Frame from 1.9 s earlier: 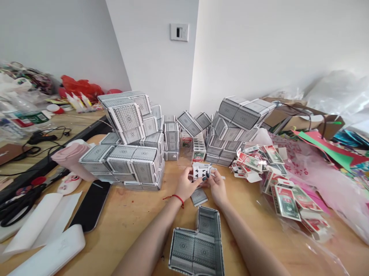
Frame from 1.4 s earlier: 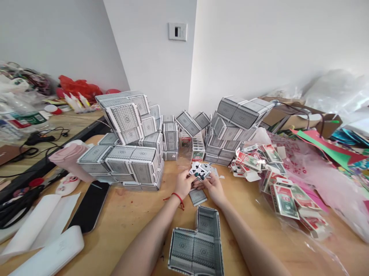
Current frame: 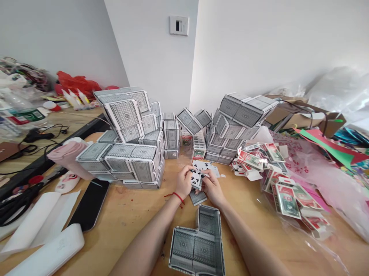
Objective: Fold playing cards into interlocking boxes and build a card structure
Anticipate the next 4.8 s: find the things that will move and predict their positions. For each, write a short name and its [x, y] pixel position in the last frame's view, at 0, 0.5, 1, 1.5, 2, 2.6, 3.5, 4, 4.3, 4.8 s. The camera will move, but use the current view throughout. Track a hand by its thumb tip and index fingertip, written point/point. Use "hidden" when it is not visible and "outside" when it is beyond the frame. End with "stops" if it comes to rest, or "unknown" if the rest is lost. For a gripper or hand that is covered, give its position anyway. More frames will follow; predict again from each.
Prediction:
left hand: [191, 173]/[196, 173] [193, 177]/[197, 179] [199, 174]/[200, 173] [201, 175]/[200, 177] [200, 173]/[202, 177] [198, 172]/[200, 167] stops
right hand: [202, 177]/[201, 175] [202, 178]/[198, 179] [200, 178]/[196, 178] [198, 180]/[193, 179] [200, 180]/[195, 176] [202, 175]/[201, 173] [203, 177]/[199, 178] [202, 179]/[195, 176] [203, 178]/[198, 174] [206, 179]/[201, 173]

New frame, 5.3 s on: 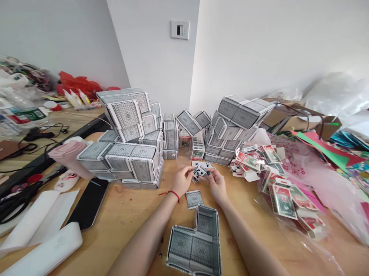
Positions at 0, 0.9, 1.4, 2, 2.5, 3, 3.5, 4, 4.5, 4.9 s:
left hand: [192, 172]/[195, 168] [192, 176]/[199, 173] [196, 176]/[200, 174] [194, 175]/[199, 167] [198, 177]/[205, 173] [196, 175]/[199, 171] [196, 177]/[202, 173] [194, 175]/[198, 173] [196, 176]/[197, 174] [190, 176]/[196, 173]
right hand: [208, 174]/[205, 171] [203, 179]/[199, 175] [204, 178]/[200, 174] [205, 177]/[203, 173] [205, 175]/[205, 175] [203, 177]/[202, 178] [205, 178]/[202, 175] [202, 180]/[199, 177] [204, 179]/[201, 177] [206, 179]/[202, 178]

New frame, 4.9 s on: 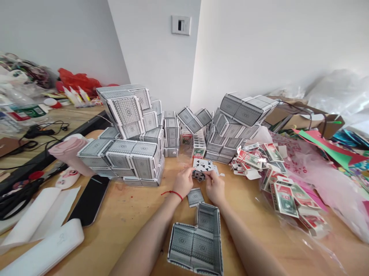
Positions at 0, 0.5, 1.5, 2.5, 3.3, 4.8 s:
left hand: [190, 174]/[197, 171] [194, 174]/[198, 172] [193, 176]/[201, 171] [195, 175]/[201, 170] [198, 175]/[205, 170] [209, 190]/[210, 173]
right hand: [207, 177]/[203, 176] [206, 175]/[206, 171] [205, 176]/[202, 176] [206, 174]/[204, 171] [205, 175]/[200, 174] [206, 174]/[204, 168]

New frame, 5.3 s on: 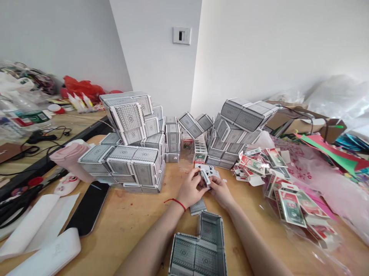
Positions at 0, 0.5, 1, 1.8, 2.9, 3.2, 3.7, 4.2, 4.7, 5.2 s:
left hand: [207, 189]/[206, 182] [204, 185]/[200, 185] [207, 189]/[206, 187] [205, 187]/[205, 188] [207, 188]/[206, 189] [206, 189]/[206, 191] [204, 182]/[201, 187] [199, 183]/[196, 182] [202, 188]/[198, 171] [200, 191]/[200, 173]
right hand: [208, 180]/[209, 184] [218, 174]/[220, 176] [210, 181]/[211, 180] [210, 178]/[209, 171] [209, 181]/[207, 173] [208, 183]/[208, 173] [205, 187]/[207, 171] [202, 186]/[207, 169] [208, 183]/[207, 172] [207, 186]/[206, 170]

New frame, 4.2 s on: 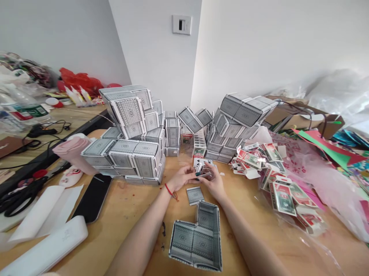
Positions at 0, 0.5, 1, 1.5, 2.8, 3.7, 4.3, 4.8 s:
playing cards with black pips and grey patterned backs: [202, 169] [202, 169] [200, 173] [192, 180] [190, 176] stops
left hand: [198, 175]/[195, 174] [200, 180]/[197, 165] [198, 183]/[199, 167] [189, 189]/[191, 173] [186, 184]/[190, 170] stops
right hand: [200, 178]/[205, 163] [206, 175]/[205, 166] [205, 179]/[204, 164] [198, 181]/[195, 167] [196, 177]/[195, 181] [197, 176]/[196, 181] [197, 176]/[196, 181] [195, 178]/[193, 178]

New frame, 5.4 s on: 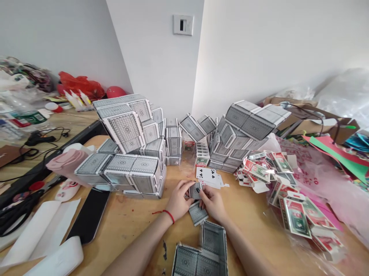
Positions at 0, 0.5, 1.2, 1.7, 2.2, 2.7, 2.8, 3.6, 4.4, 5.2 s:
playing cards with black pips and grey patterned backs: [195, 191] [195, 190] [195, 192] [198, 192] [198, 191] [197, 190] [197, 192] [196, 191] [197, 191] [189, 186]
left hand: [190, 200]/[196, 184] [190, 200]/[196, 184] [189, 202]/[196, 185] [192, 202]/[197, 185] [193, 201]/[198, 185] [192, 199]/[198, 184] [193, 200]/[200, 186] [194, 193]/[192, 198] [195, 191]/[193, 196] [188, 188]/[188, 181]
right hand: [199, 191]/[200, 197] [199, 191]/[200, 196] [221, 192]/[217, 196] [216, 194]/[214, 199] [214, 191]/[210, 196] [202, 195]/[202, 192] [202, 194]/[202, 198] [202, 191]/[201, 200] [205, 191]/[204, 200] [215, 186]/[213, 188]

